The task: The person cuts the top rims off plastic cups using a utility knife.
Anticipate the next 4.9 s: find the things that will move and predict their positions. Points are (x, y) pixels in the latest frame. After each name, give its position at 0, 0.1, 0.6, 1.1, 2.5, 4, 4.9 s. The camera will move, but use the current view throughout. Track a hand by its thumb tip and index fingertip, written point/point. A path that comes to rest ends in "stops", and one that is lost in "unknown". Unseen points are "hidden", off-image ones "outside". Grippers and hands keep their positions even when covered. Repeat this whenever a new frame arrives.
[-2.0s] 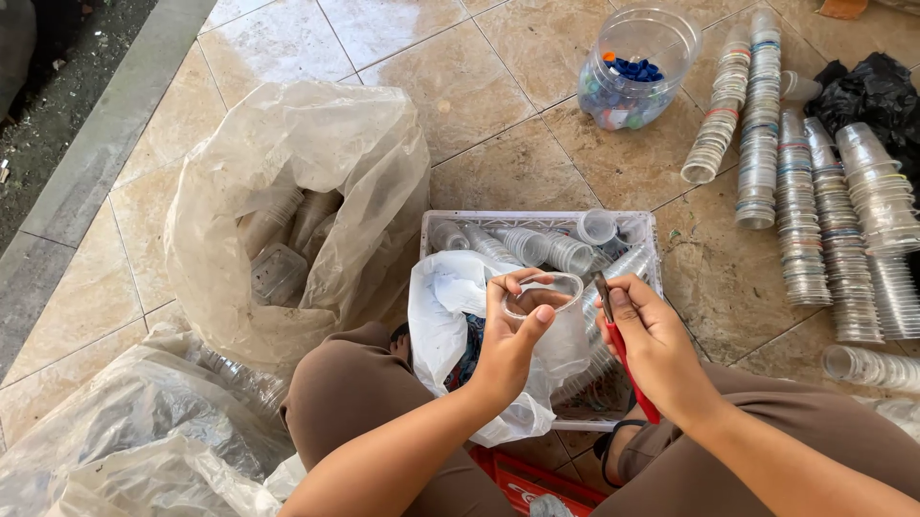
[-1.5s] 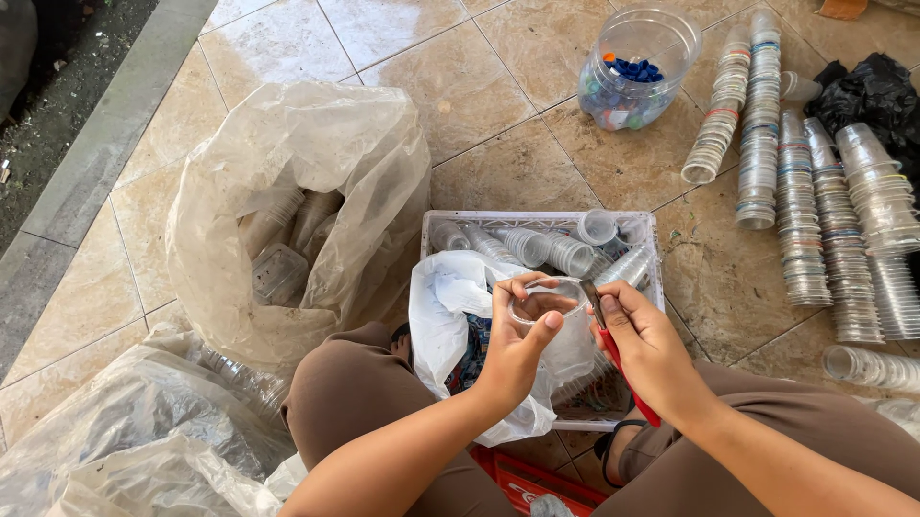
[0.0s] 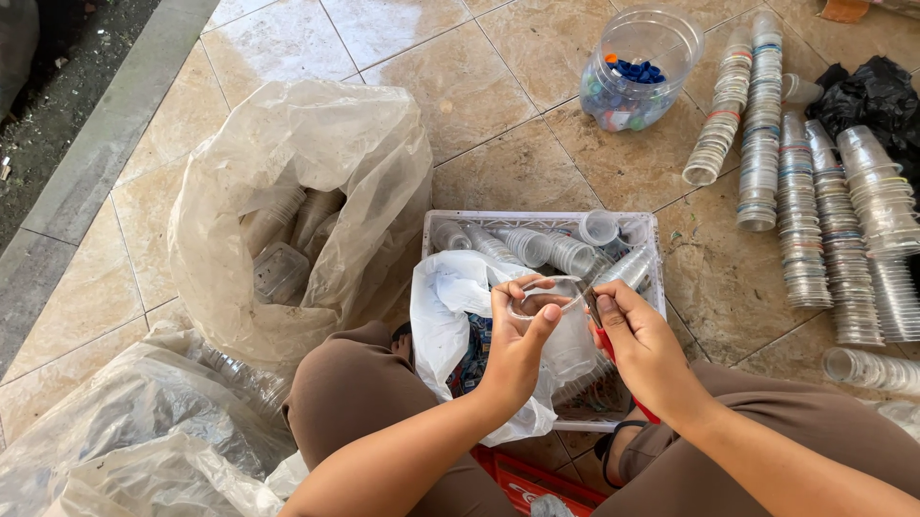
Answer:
clear plastic cup: (555, 322) (551, 316) (552, 315) (555, 317) (553, 312) (555, 310) (537, 297)
left hand: (555, 308)/(521, 299) (547, 302)/(514, 296) (549, 302)/(516, 297) (533, 298)/(515, 294) (532, 297)/(507, 293) (539, 294)/(514, 291) (543, 311)/(503, 294)
right hand: (605, 294)/(582, 313) (604, 297)/(582, 317) (604, 292)/(581, 312) (606, 287)/(585, 307) (601, 286)/(579, 306) (603, 280)/(581, 300) (590, 301)/(588, 277)

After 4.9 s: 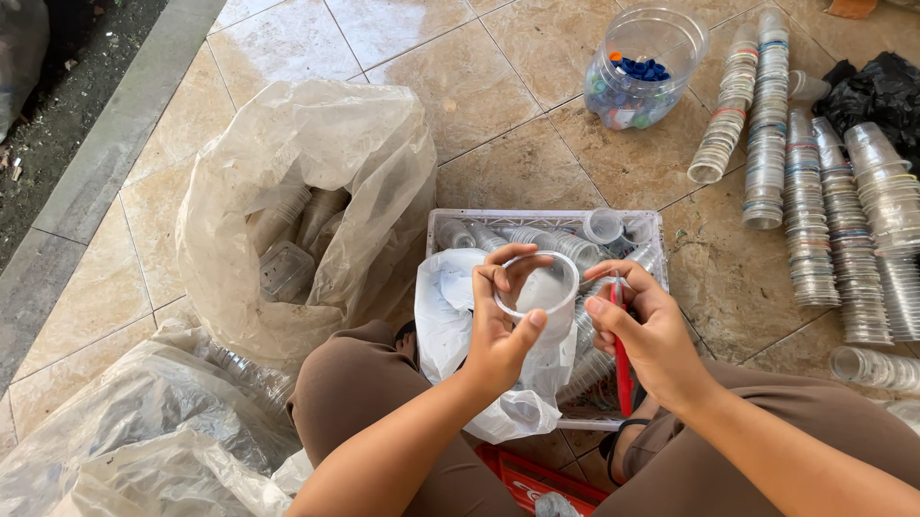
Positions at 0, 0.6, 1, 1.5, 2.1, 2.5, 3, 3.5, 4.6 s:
red utility knife: (622, 349) (631, 335) (627, 333) (622, 343) (628, 352) (654, 312) (655, 314) (663, 319) (827, 481)
clear plastic cup: (539, 296) (547, 299) (548, 303) (505, 266) (504, 272) (576, 301) (579, 263) (577, 295) hidden
left hand: (545, 309)/(505, 292) (572, 328)/(519, 312) (576, 332)/(522, 322) (526, 288)/(478, 290) (533, 305)/(459, 272) (592, 355)/(546, 271) (564, 293)/(539, 280) (574, 335)/(538, 273) (498, 276)/(500, 255)
right hand: (592, 300)/(591, 276) (594, 292)/(590, 298) (602, 293)/(593, 303) (594, 313)/(586, 325) (571, 319)/(568, 288) (615, 282)/(616, 274) (622, 274)/(625, 272) (620, 286)/(620, 282) (790, 442)/(810, 429)

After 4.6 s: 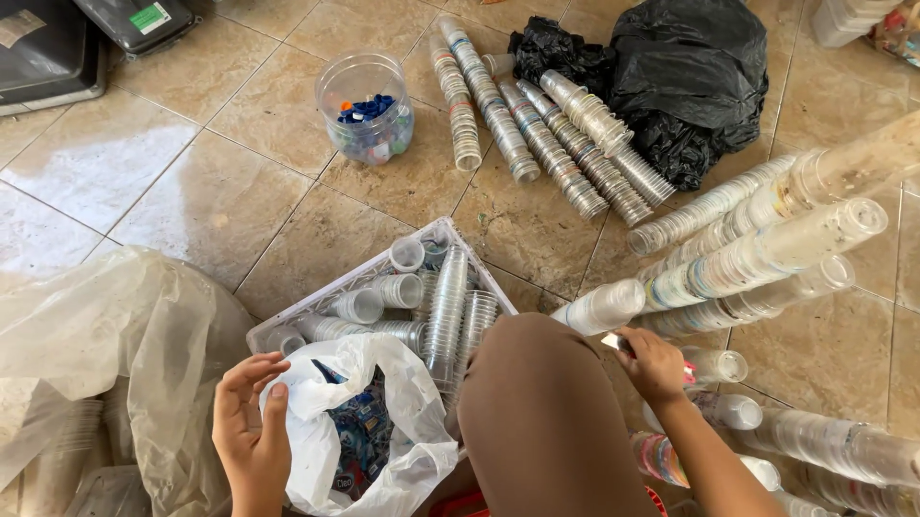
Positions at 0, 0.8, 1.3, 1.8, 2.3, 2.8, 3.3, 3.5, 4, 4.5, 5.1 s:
red utility knife: (654, 359) (733, 306) (693, 306) (658, 292) (611, 314) (494, 395) (474, 394) (469, 395) (469, 409) (459, 405) (436, 393)
clear plastic cup: hidden hidden hidden hidden (447, 389) (395, 412) (383, 417) (380, 421) (382, 441) (380, 439) (362, 402)
left hand: (281, 389)/(271, 370) (333, 398)/(333, 380) (453, 395)/(459, 393) (443, 388)/(456, 400) (462, 427)/(448, 420) (407, 443)/(410, 432) (392, 459)/(328, 395) (393, 464)/(325, 399) (391, 487)/(335, 418) (366, 498)/(359, 412) (343, 416)/(347, 405)
right hand: (621, 346)/(622, 329) (739, 254)/(750, 248) (698, 241)/(706, 252) (652, 251)/(676, 202) (572, 293)/(550, 266) (443, 394)/(453, 393) (438, 391)/(443, 388) (432, 391)/(436, 389) (423, 397)/(414, 381) (418, 384)/(419, 389) (393, 387)/(398, 395)

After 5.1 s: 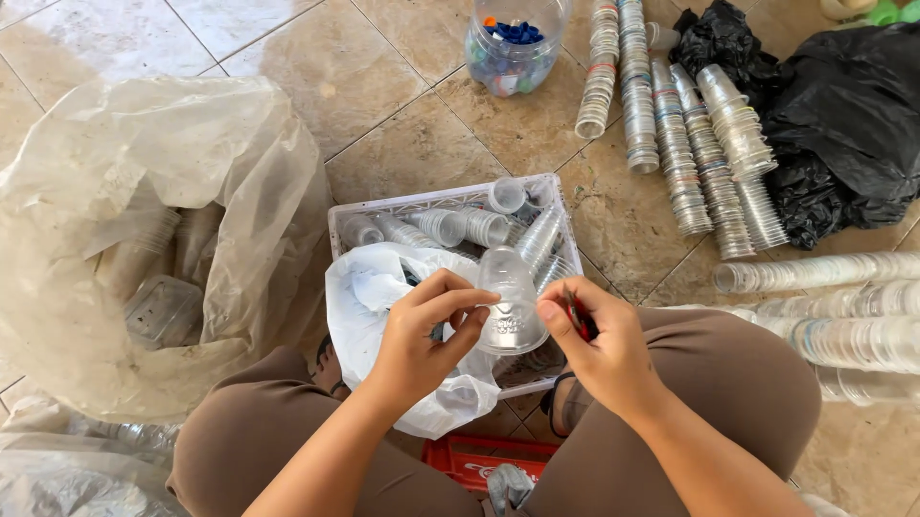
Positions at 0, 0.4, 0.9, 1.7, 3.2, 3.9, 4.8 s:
red utility knife: (584, 325) (570, 332) (600, 329) (586, 326) (595, 337) (589, 308) (572, 346)
clear plastic cup: (507, 303) (505, 313) (515, 306) (504, 296) (502, 313) (508, 288) (456, 264)
left hand: (485, 309)/(500, 300) (488, 311)/(508, 309) (519, 360)/(492, 282) (504, 316)/(512, 310) (484, 288)/(497, 286) (462, 253)/(520, 279) (473, 290)/(457, 246)
right hand: (542, 302)/(539, 312) (530, 318)/(532, 326) (561, 295)/(560, 291) (537, 307)/(538, 309) (579, 287)/(557, 265) (545, 294)/(551, 294) (538, 323)/(529, 293)

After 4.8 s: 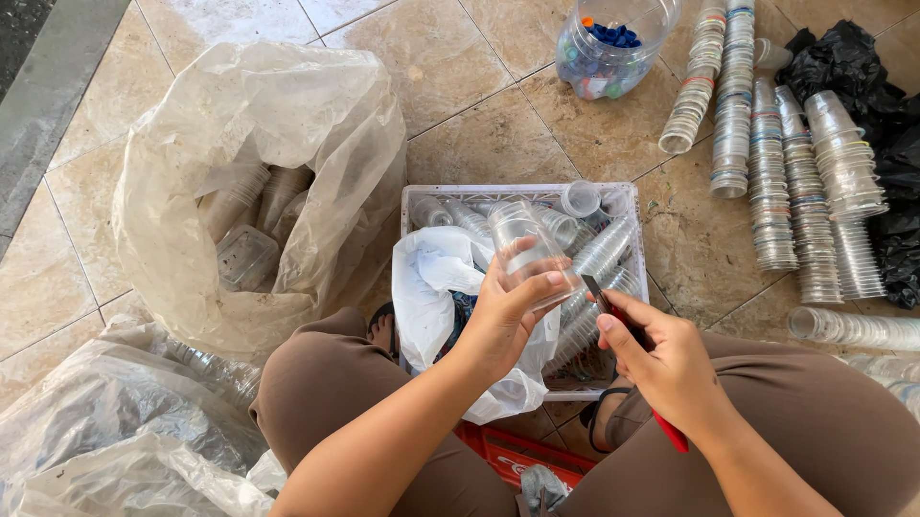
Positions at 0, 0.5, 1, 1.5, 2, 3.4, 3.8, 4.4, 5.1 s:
red utility knife: (637, 359) (635, 361) (632, 361) (626, 359) (622, 357) (621, 372) (617, 369) stops
clear plastic cup: (532, 257) (530, 257) (529, 256) (529, 260) (524, 259) (529, 261) (519, 252) (527, 258) (514, 252)
left hand: (549, 285)/(532, 240) (549, 287)/(522, 239) (547, 281)/(521, 237) (550, 284)/(524, 242) (545, 280)/(515, 240) (524, 272)/(510, 250) (516, 262)/(496, 238) (527, 270)/(502, 235) (516, 260)/(500, 225)
right hand: (605, 329)/(598, 299) (603, 330)/(594, 299) (604, 328)/(592, 300) (597, 328)/(591, 298) (593, 332)/(594, 299) (597, 327)/(575, 315) (591, 325)/(571, 313) (591, 323)/(573, 309) (587, 330)/(575, 310)

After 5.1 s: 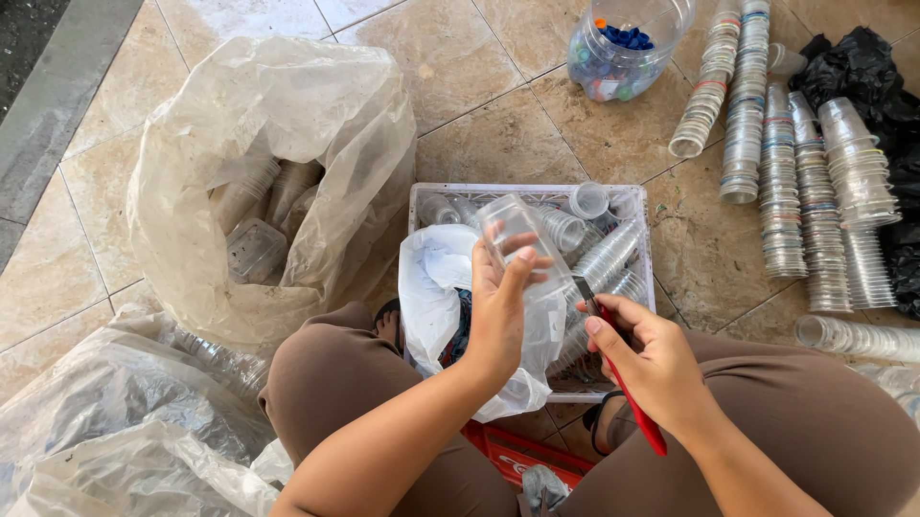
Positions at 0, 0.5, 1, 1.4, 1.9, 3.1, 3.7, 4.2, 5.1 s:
clear plastic cup: (523, 250) (529, 253) (530, 255) (538, 255) (541, 258) (527, 260) (524, 260) (545, 263) (537, 274)
left hand: (525, 257)/(509, 222) (533, 264)/(513, 229) (538, 268)/(512, 233) (528, 274)/(509, 237) (556, 283)/(504, 251) (554, 279)/(485, 233) (552, 275)/(488, 239) (552, 279)/(517, 235) (556, 284)/(517, 230)

